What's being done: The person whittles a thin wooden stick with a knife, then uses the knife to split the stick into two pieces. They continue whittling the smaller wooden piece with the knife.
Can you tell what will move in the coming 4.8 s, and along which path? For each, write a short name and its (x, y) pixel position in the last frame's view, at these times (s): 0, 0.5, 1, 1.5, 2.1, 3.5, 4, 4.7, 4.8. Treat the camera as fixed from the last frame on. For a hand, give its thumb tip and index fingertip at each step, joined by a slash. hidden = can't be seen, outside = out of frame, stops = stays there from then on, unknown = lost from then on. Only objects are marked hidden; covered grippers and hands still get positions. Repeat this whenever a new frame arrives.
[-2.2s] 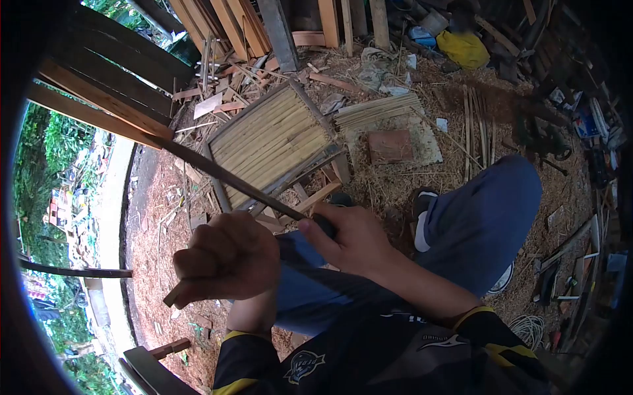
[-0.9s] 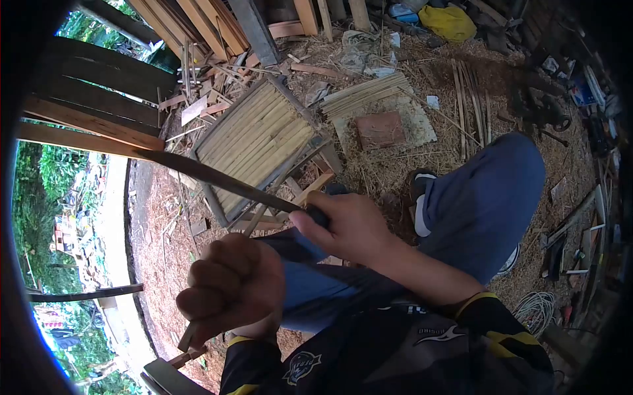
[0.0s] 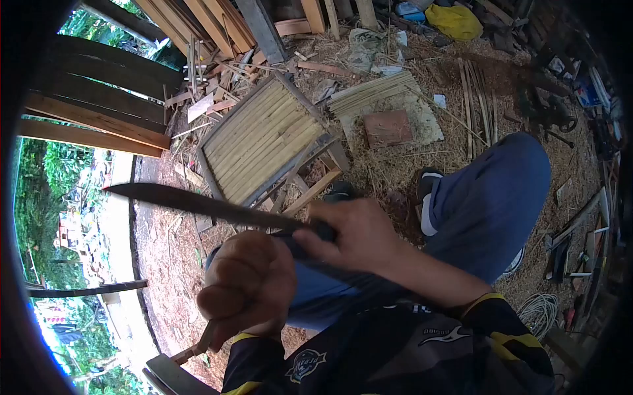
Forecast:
large knife with black handle: (237, 214) (275, 185) (252, 189) (254, 189) (246, 209) (259, 187) (260, 192) (272, 185) (234, 209)
thin bamboo stick: (274, 211) (269, 208) (270, 214) (277, 215) (281, 211) (273, 212) (271, 215) (263, 212) (257, 221)
left hand: (208, 351)/(245, 300) (206, 353)/(237, 304) (216, 360)/(252, 307) (233, 354)/(263, 306) (225, 355)/(269, 306) (219, 345)/(263, 301) (228, 353)/(254, 308) (194, 350)/(234, 303) (192, 347)/(230, 301)
right hand: (297, 236)/(321, 228) (303, 206)/(318, 218) (301, 214)/(323, 212) (303, 214)/(327, 211) (306, 231)/(330, 222) (311, 214)/(334, 215) (303, 219)/(329, 217) (303, 210)/(324, 225) (294, 234)/(320, 232)

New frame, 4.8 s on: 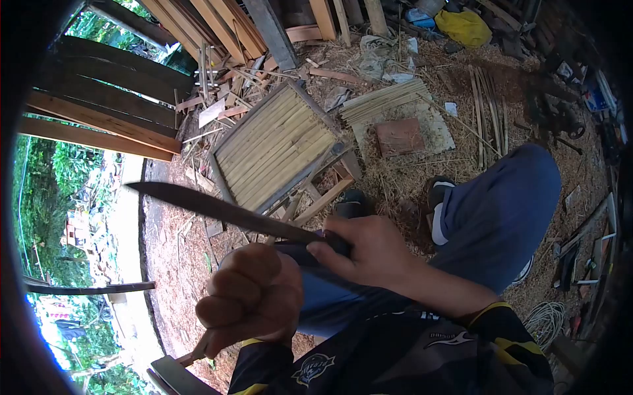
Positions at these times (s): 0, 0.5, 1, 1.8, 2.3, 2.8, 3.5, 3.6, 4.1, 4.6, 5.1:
large knife with black handle: (251, 221) (248, 222) (266, 212) (277, 198) (282, 193) (259, 219) (261, 227) (284, 193) (278, 178) (266, 93) (241, 91)
thin bamboo stick: (276, 235) (283, 223) (284, 232) (287, 230) (284, 225) (296, 231) (307, 219) (305, 223) (282, 211) (223, 89) (187, 72)
left hand: (209, 358)/(248, 313) (209, 356)/(247, 310) (217, 355)/(250, 310) (210, 358)/(255, 313) (205, 357)/(251, 312) (238, 359)/(279, 314) (288, 357)/(293, 323) (284, 355)/(292, 319) (200, 356)/(250, 301) (97, 74)/(165, 90) (115, 55)/(159, 49)
right hand: (311, 247)/(336, 244) (313, 241)/(335, 236) (319, 229)/(341, 228) (322, 227)/(342, 227) (321, 218)/(337, 227) (324, 231)/(350, 230) (330, 240)/(357, 236) (332, 230)/(360, 230) (321, 208)/(346, 225) (309, 104)/(315, 154) (257, 105)/(274, 131)

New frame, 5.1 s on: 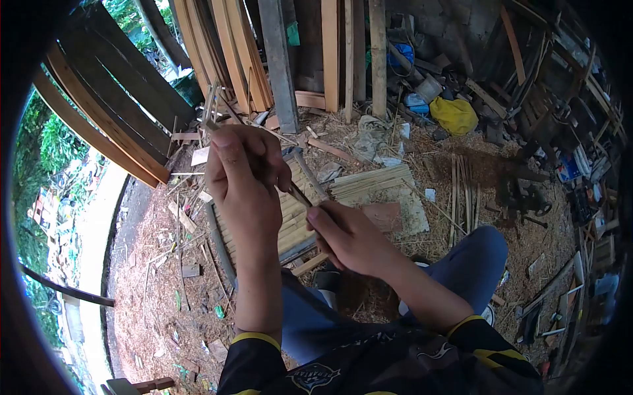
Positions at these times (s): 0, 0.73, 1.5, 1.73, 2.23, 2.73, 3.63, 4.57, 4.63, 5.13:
large knife with black handle: (296, 192) (289, 175) (272, 238) (271, 245) (291, 245) (303, 235) (340, 225) (346, 230) (334, 236) (344, 232)
thin bamboo stick: (289, 192) (279, 192) (299, 248) (313, 246) (319, 252) (312, 257) (303, 244) (321, 241) (315, 240) (309, 243)
left hand: (211, 132)/(255, 147) (193, 155)/(232, 164) (199, 310)/(249, 288) (210, 324)/(269, 302) (222, 335)/(276, 310) (213, 328)/(262, 303) (195, 303)/(238, 288) (223, 315)/(270, 293) (214, 309)/(262, 290) (207, 308)/(254, 290)
right hand: (312, 212)/(315, 229) (313, 217)/(318, 237) (317, 263)/(336, 273) (325, 266)/(341, 275) (331, 266)/(346, 272) (335, 257)/(349, 264) (360, 243)/(369, 250) (369, 250)/(379, 259) stops

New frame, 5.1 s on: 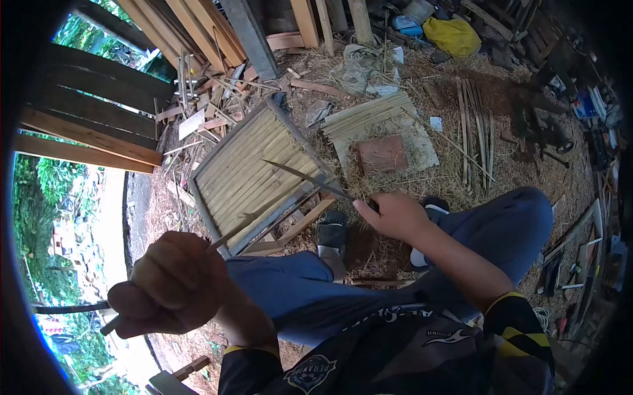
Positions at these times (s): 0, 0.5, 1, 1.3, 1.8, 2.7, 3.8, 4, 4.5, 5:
large knife with black handle: (324, 186) (322, 188) (335, 177) (291, 200) (234, 262) (247, 249) (253, 252) (269, 227) (252, 266) (299, 209)
thin bamboo stick: (233, 232) (237, 245) (218, 256) (223, 281) (242, 295) (254, 298) (271, 293) (276, 290) (267, 292) (277, 282)
left hand: (122, 338)/(164, 312) (137, 351)/(176, 325) (119, 339)/(159, 316) (151, 368)/(191, 344) (192, 394)/(227, 361) outside/(243, 367) outside/(267, 373) outside/(265, 376) (245, 394)/(255, 370) outside/(257, 372)
right hand: (358, 204)/(379, 215) (358, 206)/(379, 212) (362, 199)/(381, 214) (332, 227)/(348, 230) (289, 281)/(320, 273) (298, 271)/(325, 261) (303, 273)/(329, 268) (312, 253)/(338, 248) (310, 275)/(339, 265) (332, 229)/(357, 228)

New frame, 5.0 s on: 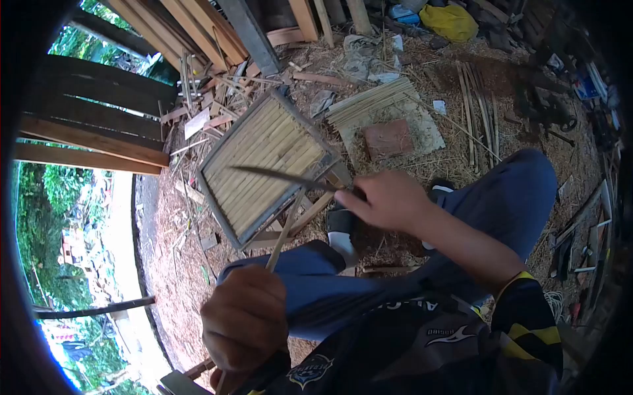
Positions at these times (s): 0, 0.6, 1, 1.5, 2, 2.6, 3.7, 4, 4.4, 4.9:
large knife with black handle: (305, 182) (293, 188) (299, 188) (327, 170) (318, 173) (338, 158) (267, 206) (265, 213) (301, 170) (302, 176)
thin bamboo stick: (281, 240) (276, 246) (277, 237) (267, 240) (254, 229) (241, 227) (253, 247) (259, 246) (269, 243) (268, 242)
left hand: (250, 370)/(258, 346) (225, 374)/(259, 348) (213, 370)/(250, 344) (183, 361)/(228, 339) (148, 347)/(207, 322) (148, 357)/(200, 319) (199, 384)/(232, 338) (201, 381)/(234, 341) (206, 386)/(244, 348) (200, 389)/(238, 347)
right hand: (340, 200)/(365, 200) (334, 214)/(353, 210) (347, 197)/(368, 198) (358, 185)/(380, 192) (357, 189)/(377, 195) (365, 174)/(389, 189) (310, 228)/(329, 222) (314, 227)/(331, 223) (332, 200)/(347, 202) (341, 190)/(356, 197)

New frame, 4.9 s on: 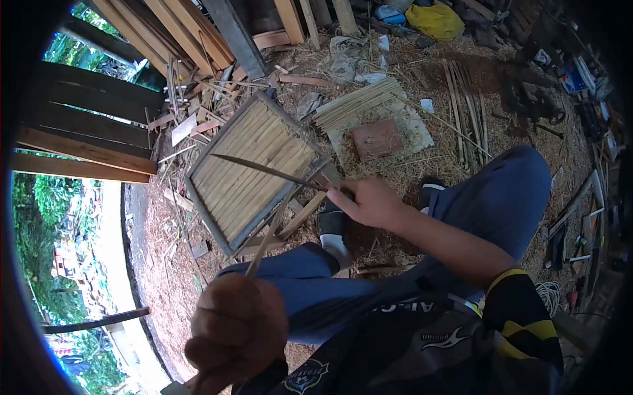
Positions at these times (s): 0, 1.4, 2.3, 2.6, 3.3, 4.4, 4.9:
large knife with black handle: (293, 179) (328, 154) (532, 56) (543, 54) outside (444, 77) (354, 94)
thin bamboo stick: (263, 247) (201, 242) (328, 141) (423, 147) (422, 146) (438, 111) (374, 113)
left hand: outside/(239, 358) (133, 393)/(152, 377) (182, 196)/(197, 183) (253, 164)/(268, 141) (414, 165)/(426, 178) (443, 103)/(450, 108) (380, 108)/(392, 123)
right hand: (333, 191)/(348, 198) (350, 164)/(363, 192) (483, 66)/(472, 66) (497, 68)/(491, 67) (524, 13)/(505, 47) (487, 105)/(496, 89) (413, 89)/(417, 70)

